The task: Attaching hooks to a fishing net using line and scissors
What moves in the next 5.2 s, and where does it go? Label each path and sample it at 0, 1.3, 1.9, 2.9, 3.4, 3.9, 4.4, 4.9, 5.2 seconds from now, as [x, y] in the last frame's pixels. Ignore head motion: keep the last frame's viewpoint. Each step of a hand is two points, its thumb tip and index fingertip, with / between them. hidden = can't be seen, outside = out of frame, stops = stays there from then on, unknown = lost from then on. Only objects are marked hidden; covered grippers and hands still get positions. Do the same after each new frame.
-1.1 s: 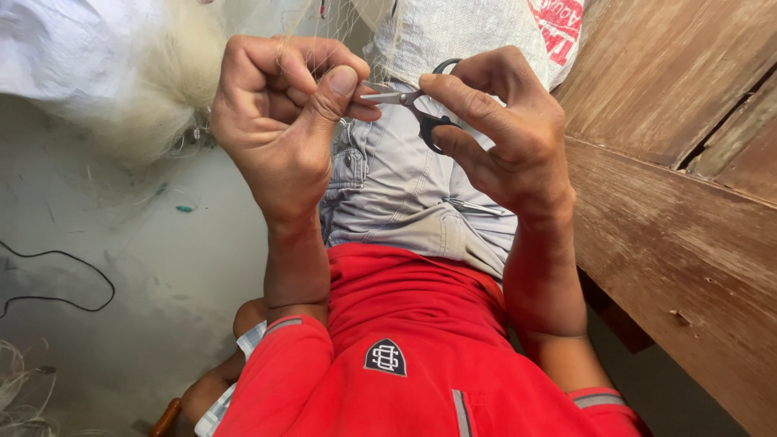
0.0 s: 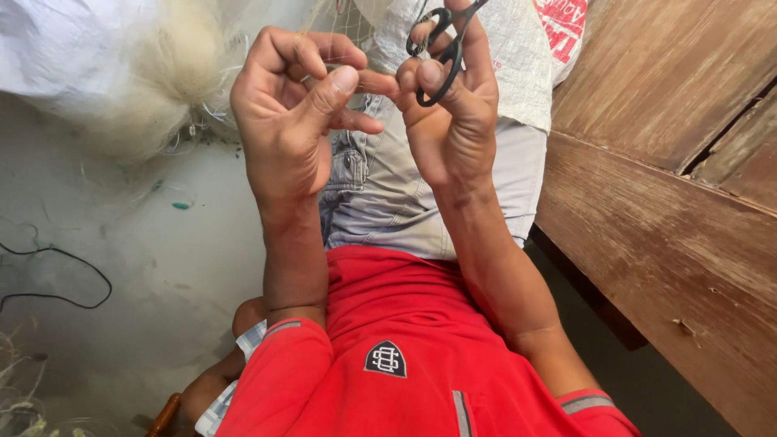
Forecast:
small black-handled scissors: [442, 51] [473, 66] [452, 121] [426, 120] [420, 119] [440, 132] [430, 96] [417, 90] [428, 85]
pale nylon fishing net: [334, 30] [359, 57] [354, 54] [364, 51] [355, 50] [358, 33] stops
left hand: [347, 78]/[313, 75] [385, 103]/[345, 97] [385, 117]/[343, 112] [394, 113]/[353, 108] [387, 112]/[345, 107] [373, 99]/[331, 92] [355, 99]/[306, 93] [350, 109]/[300, 99] [348, 110]/[301, 99]
right hand: [426, 76]/[456, 1] [427, 104]/[519, 11] [434, 141]/[467, 82] [412, 156]/[434, 98] [411, 149]/[425, 97] [418, 150]/[439, 102] [421, 127]/[445, 74] [403, 124]/[433, 67] [412, 117]/[445, 61]

